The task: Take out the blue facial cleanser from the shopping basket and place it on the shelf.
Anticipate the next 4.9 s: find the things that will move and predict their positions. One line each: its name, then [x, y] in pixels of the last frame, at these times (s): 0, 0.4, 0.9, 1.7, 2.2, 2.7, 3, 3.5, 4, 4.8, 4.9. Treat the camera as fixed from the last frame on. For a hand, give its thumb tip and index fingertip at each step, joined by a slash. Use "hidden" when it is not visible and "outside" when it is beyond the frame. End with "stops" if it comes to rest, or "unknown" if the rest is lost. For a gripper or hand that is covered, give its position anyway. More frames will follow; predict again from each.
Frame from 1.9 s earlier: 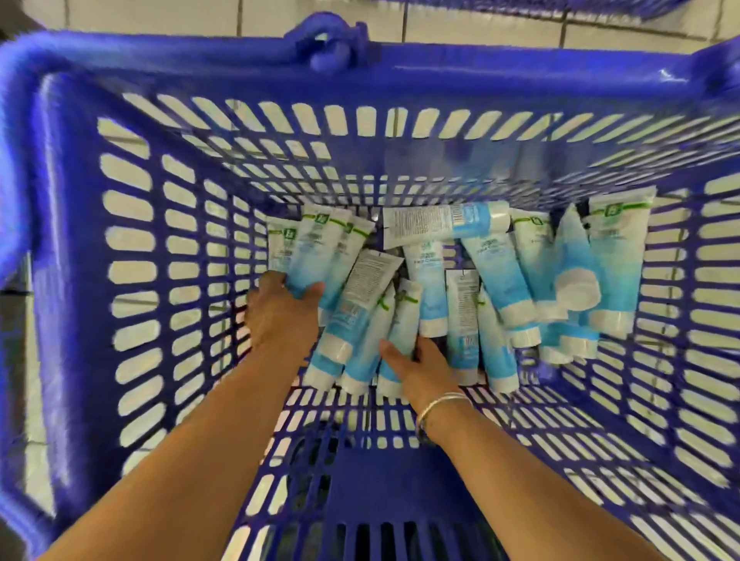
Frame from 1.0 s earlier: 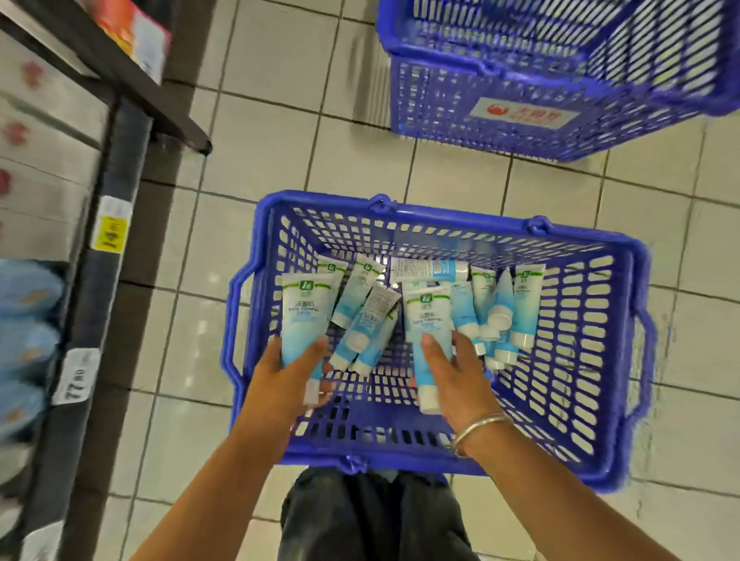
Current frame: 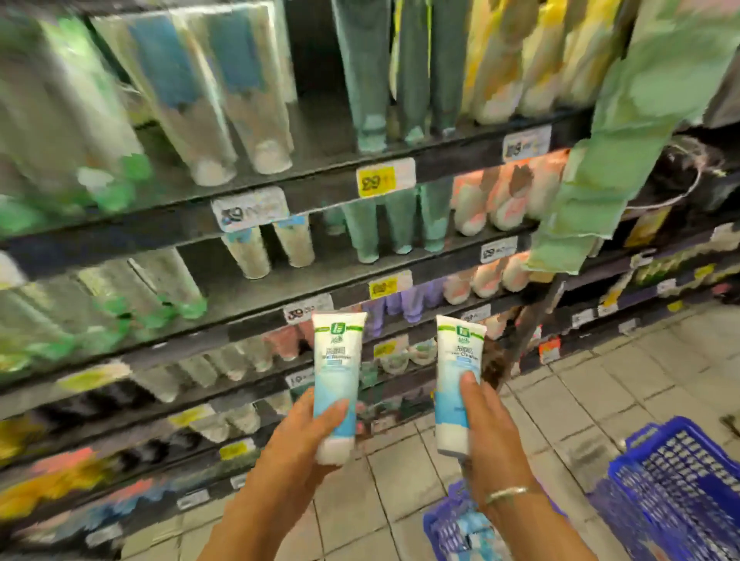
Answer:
blue and white facial cleanser tube: [338, 385] outside hidden hidden hidden hidden hidden hidden hidden hidden hidden
blue and white facial cleanser tube: [458, 384] [93, 391] hidden hidden hidden hidden hidden hidden hidden hidden hidden
left hand: [350, 411]/[353, 388] outside unknown
right hand: [462, 376]/[449, 370] [137, 356]/[126, 352] unknown

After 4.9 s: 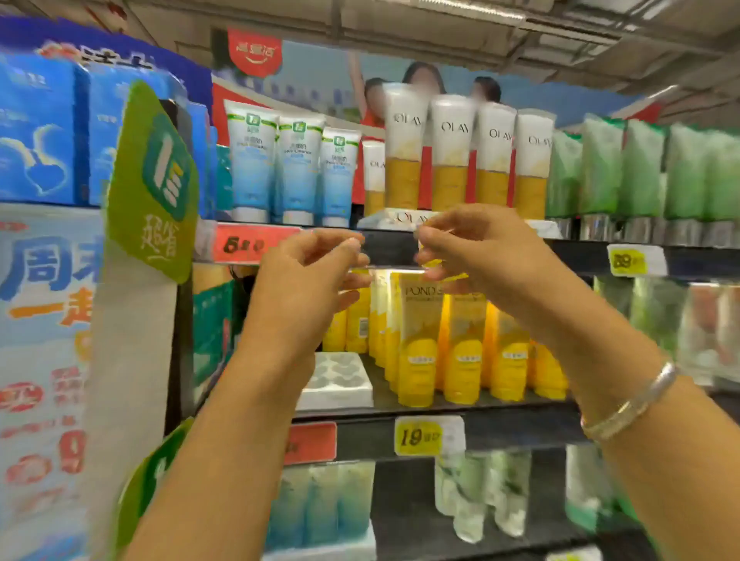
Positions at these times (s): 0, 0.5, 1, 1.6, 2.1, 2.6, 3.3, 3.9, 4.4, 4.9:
left hand: [356, 237]/[366, 239] outside outside outside outside outside outside outside outside outside
right hand: [413, 230]/[414, 240] outside unknown

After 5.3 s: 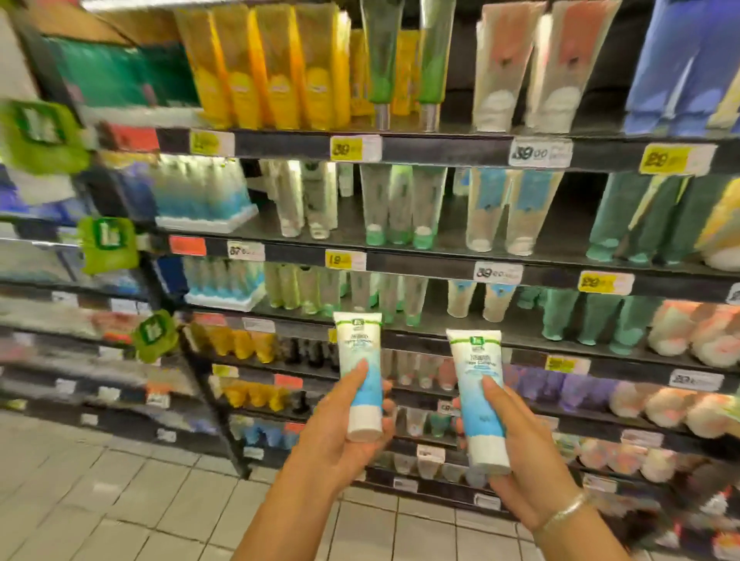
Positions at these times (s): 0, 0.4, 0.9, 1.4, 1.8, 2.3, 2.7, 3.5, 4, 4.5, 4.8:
blue and white facial cleanser tube: [361, 375] [118, 357] [58, 260] [80, 146] [89, 110] [73, 96] [74, 96] [103, 78] [133, 54] [168, 61] [164, 61]
blue and white facial cleanser tube: [480, 399] [230, 348] [148, 249] [151, 107] [155, 65] [166, 65] [152, 60] [153, 72] stops
left hand: [373, 369]/[388, 376] [113, 358]/[146, 353] [53, 264]/[92, 258] [82, 146]/[106, 145] [94, 111]/[116, 112] [75, 99]/[100, 95] [76, 100]/[100, 94] [112, 73]/[122, 77] [140, 71]/[141, 66] [152, 117]/[158, 113] [149, 113]/[156, 107]
right hand: [477, 382]/[464, 378] [214, 334]/[218, 331] [137, 241]/[134, 240] [140, 95]/[132, 96] [142, 55]/[146, 58] [147, 64]/[169, 61] [143, 79]/[155, 69] [135, 55]/[140, 62] [141, 53]/[145, 61] [169, 52]/[188, 55] [167, 55]/[184, 56]

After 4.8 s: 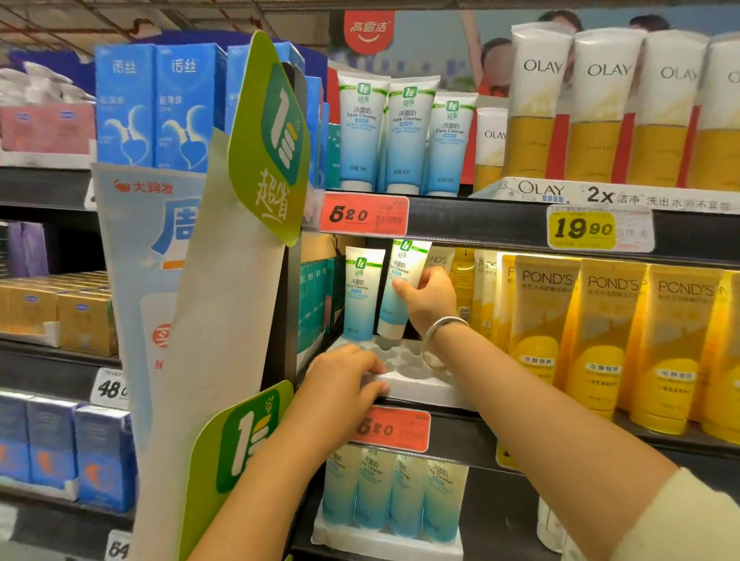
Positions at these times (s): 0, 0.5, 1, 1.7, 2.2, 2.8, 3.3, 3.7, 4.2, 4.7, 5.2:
left hand: [394, 373]/[392, 356] [393, 369]/[388, 361] [410, 350]/[418, 349] outside unknown
right hand: [394, 277]/[409, 276] [385, 299]/[397, 291] [458, 313]/[455, 314] outside unknown

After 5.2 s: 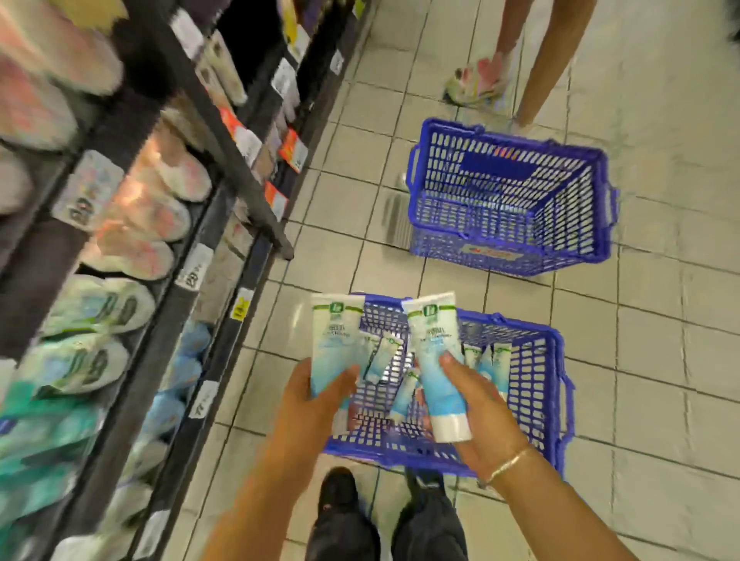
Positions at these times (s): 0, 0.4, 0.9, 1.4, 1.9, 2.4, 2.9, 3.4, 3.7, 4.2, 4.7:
blue and white facial cleanser tube: [335, 356] outside hidden hidden hidden hidden hidden hidden hidden hidden hidden
blue and white facial cleanser tube: [438, 365] outside hidden hidden hidden hidden hidden hidden hidden hidden hidden
left hand: [350, 368]/[345, 362] outside unknown
right hand: [435, 359]/[421, 363] outside unknown

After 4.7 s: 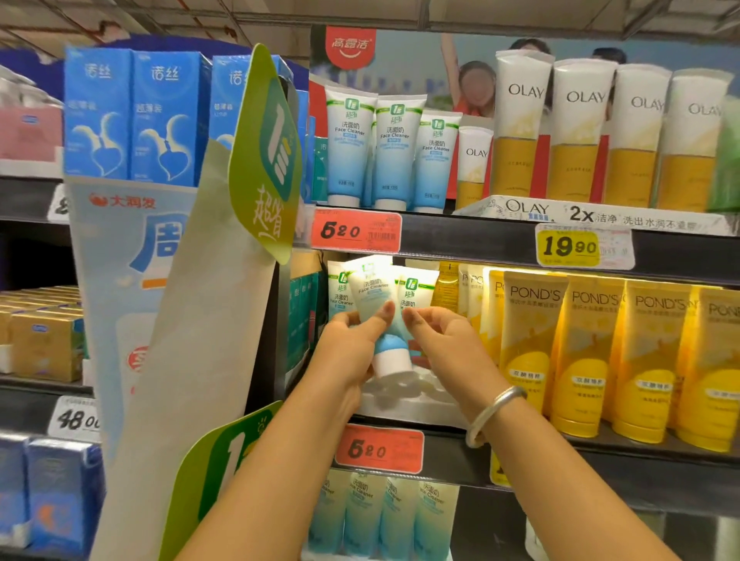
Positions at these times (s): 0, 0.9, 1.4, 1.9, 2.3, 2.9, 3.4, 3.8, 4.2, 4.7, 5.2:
blue and white facial cleanser tube: [380, 316] [438, 318] [446, 309] [439, 318] [417, 323] hidden hidden hidden hidden hidden hidden
left hand: [395, 297]/[383, 304] [402, 366]/[395, 362] [410, 385]/[398, 383] [412, 385]/[398, 384] [437, 394]/[437, 376] outside unknown
right hand: [400, 307]/[399, 311] [421, 331]/[442, 304] [440, 327]/[458, 307] [426, 348]/[441, 338] [489, 393]/[484, 386] unknown

